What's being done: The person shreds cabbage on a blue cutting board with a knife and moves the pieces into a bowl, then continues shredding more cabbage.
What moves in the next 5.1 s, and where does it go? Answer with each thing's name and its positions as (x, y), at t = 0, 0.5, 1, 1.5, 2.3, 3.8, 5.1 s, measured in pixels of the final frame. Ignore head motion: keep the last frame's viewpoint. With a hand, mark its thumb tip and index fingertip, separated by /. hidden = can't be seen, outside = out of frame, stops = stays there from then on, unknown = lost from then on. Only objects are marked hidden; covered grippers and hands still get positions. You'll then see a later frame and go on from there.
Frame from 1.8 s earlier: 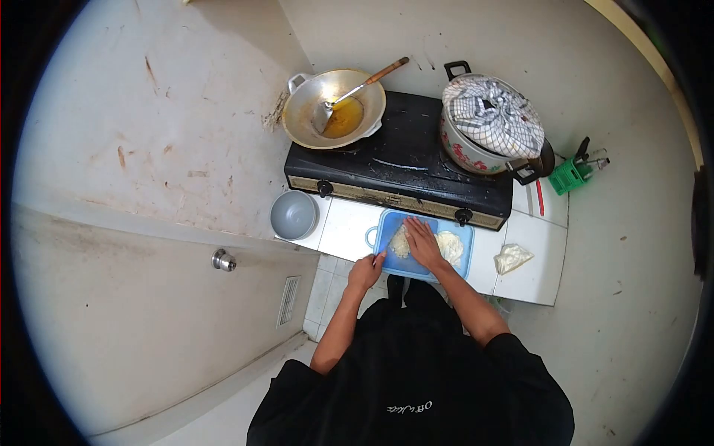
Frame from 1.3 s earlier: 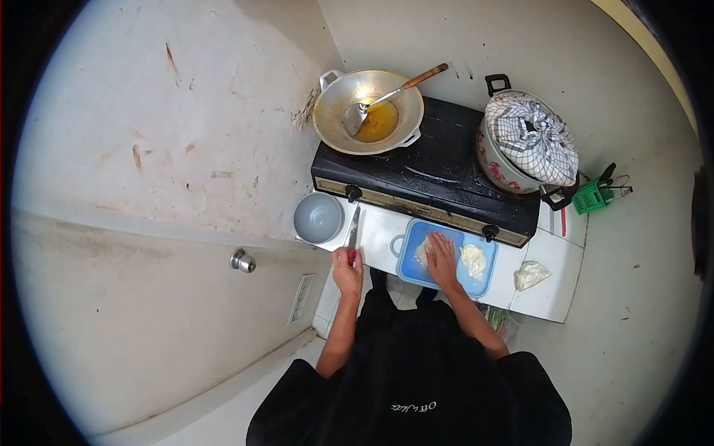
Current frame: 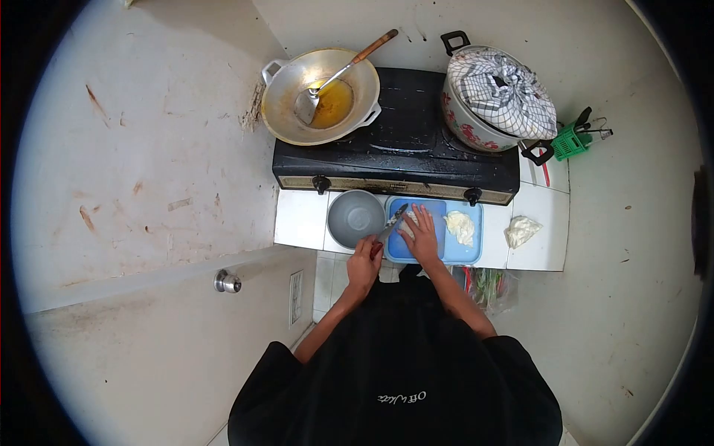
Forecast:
red-handled kitchen knife: (392, 222) (393, 221) (379, 218) (335, 220) (355, 228) (396, 236) (393, 232)
pile of shredded cabbage: (406, 225) (417, 221) (421, 215) (350, 218) stops
left hand: (381, 248)/(375, 236) (387, 244)/(380, 235) (378, 243)/(372, 237) (343, 235)/(339, 232) (358, 243)/(358, 248) (389, 254)/(378, 262) (387, 249)/(379, 256)
right hand: (399, 232)/(403, 212) (416, 225)/(412, 212) (423, 205)/(417, 198) (353, 212)/(353, 199) (384, 216)/(384, 198) (424, 226)/(429, 206) (422, 243)/(410, 230)

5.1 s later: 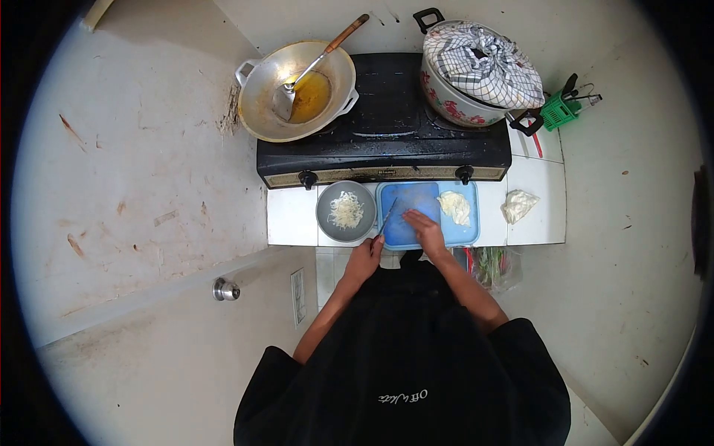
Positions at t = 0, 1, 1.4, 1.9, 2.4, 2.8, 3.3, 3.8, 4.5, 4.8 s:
red-handled kitchen knife: (386, 220) (326, 218) (330, 205) (370, 197) (397, 205) (389, 207) (394, 221) stops
large cabbage leaf: (454, 207) (454, 207) (454, 207) (452, 202) (450, 208) (405, 209) (409, 215) (410, 228) (410, 218) (406, 215)
left hand: (381, 238)/(375, 246) (329, 236)/(338, 242) (333, 225)/(341, 232) (368, 221)/(368, 222) (389, 230)/(383, 232) (383, 233)/(379, 235) (389, 238)/(383, 248) (388, 238)/(383, 243) stops
right hand: (417, 228)/(403, 216) (344, 212)/(343, 207) (348, 215)/(344, 207) (462, 209)/(476, 195) (447, 208)/(456, 202) (412, 208)/(409, 193) (417, 210)/(426, 204) (400, 216)/(403, 213) (406, 208)/(408, 201) (405, 205)/(410, 198)

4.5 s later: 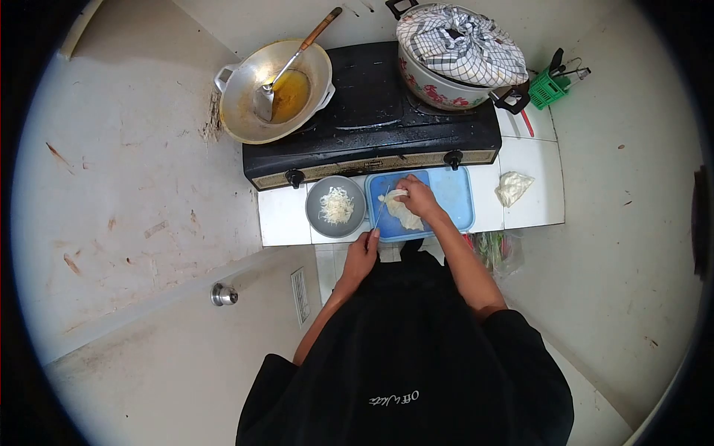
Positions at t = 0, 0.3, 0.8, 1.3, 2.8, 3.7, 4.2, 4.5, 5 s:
red-handled kitchen knife: (382, 210) (379, 211) (381, 208) (382, 209) (400, 188) (394, 191) (397, 190) (400, 193) (401, 210)
left hand: (377, 232)/(374, 237) (375, 233)/(372, 237) (376, 234)/(371, 238) (377, 232)/(374, 236) (399, 222)/(385, 212) (391, 221)/(379, 214) (389, 222)/(381, 214) (388, 222)/(380, 213) (407, 233)/(407, 243)
right hand: (396, 199)/(398, 191) (395, 196)/(399, 188) (402, 186)/(409, 189) (403, 190)/(411, 188) (427, 191)/(427, 180) (412, 202)/(418, 198) (408, 221)/(406, 209) (409, 221)/(404, 208) (414, 221)/(410, 206)

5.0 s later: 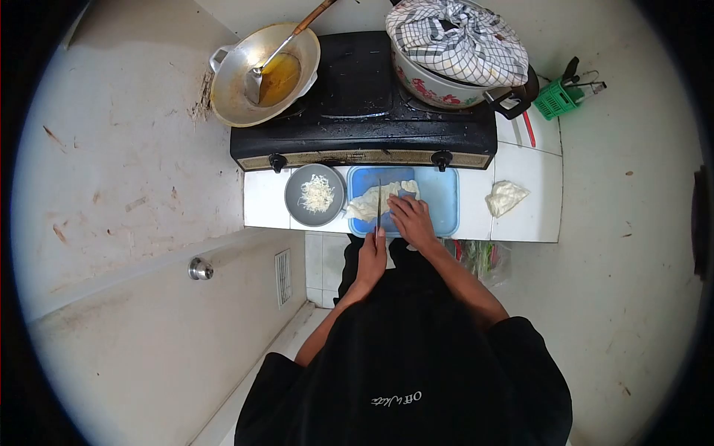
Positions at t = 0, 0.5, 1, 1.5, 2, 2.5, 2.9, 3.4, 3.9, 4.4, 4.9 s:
red-handled kitchen knife: (379, 206) (383, 213) (387, 210) (386, 209) (385, 201) (390, 220) (390, 211) (389, 214) (370, 216) (378, 219) (381, 218)
small cabbage slice: hidden hidden hidden hidden hidden (395, 190) (396, 193) (426, 187) (437, 187) stops
left hand: (381, 231)/(381, 240) (387, 234)/(385, 239) (390, 233)/(386, 237) (390, 231)/(382, 236) (389, 222)/(384, 226) (394, 243)/(392, 248) (393, 234)/(390, 238) (390, 237)/(388, 244) (376, 241)/(375, 247) (382, 242)/(380, 249) (384, 241)/(382, 246)
right hand: (392, 219)/(390, 203) (395, 215)/(389, 199) (395, 214)/(390, 200) (395, 212)/(391, 198) (391, 211)/(393, 198) (396, 211)/(395, 201) (403, 212)/(401, 201) (427, 202)/(430, 191) (384, 199)/(390, 187) (398, 208)/(401, 199) (390, 223)/(385, 204)

